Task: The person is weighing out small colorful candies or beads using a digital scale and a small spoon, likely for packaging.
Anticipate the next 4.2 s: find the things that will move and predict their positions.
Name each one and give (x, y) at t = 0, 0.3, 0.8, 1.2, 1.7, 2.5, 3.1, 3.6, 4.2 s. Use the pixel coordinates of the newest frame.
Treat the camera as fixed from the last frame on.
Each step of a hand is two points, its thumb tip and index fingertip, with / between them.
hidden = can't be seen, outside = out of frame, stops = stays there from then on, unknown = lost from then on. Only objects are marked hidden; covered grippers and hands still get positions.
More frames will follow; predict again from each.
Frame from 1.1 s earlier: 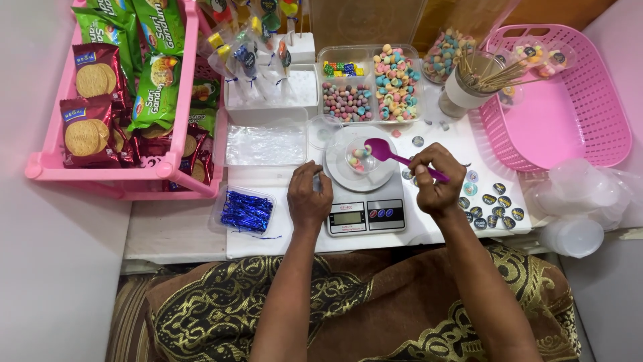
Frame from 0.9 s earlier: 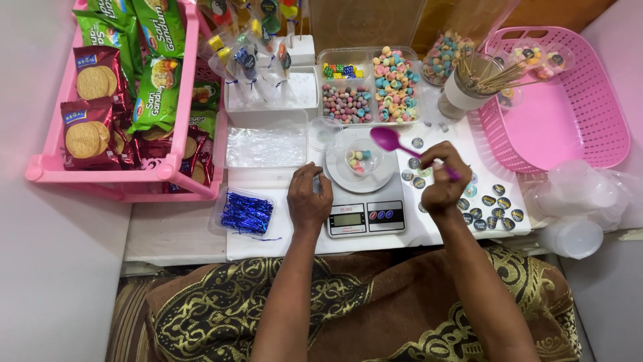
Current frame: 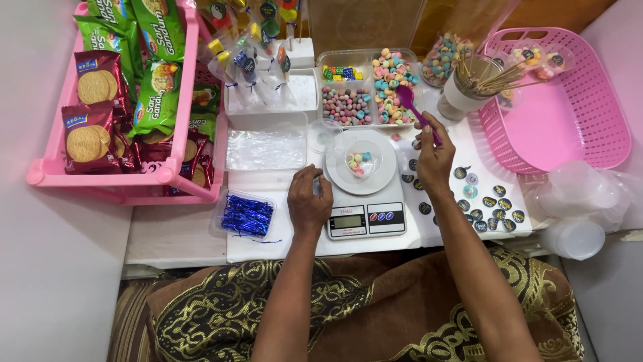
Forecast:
right hand: (428, 128)/(424, 112) (436, 123)/(431, 111) (400, 139)/(416, 129) (399, 137)/(415, 130) (407, 149)/(432, 127) (411, 114)/(414, 102) (425, 131)/(428, 123) (406, 163)/(408, 156) (420, 111)/(430, 104)

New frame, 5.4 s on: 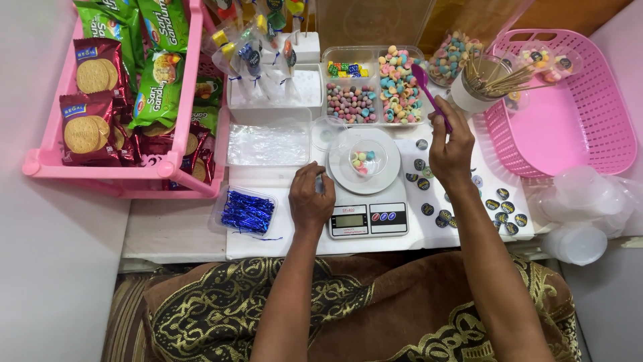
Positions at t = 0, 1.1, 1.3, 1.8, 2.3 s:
purple plastic spoon: (431, 98) (444, 118) (442, 110) (446, 112) (441, 114)
right hand: (440, 115)/(436, 97) (465, 115)/(455, 114) (464, 109)/(453, 110) (469, 113)/(458, 113) (461, 116)/(453, 114)

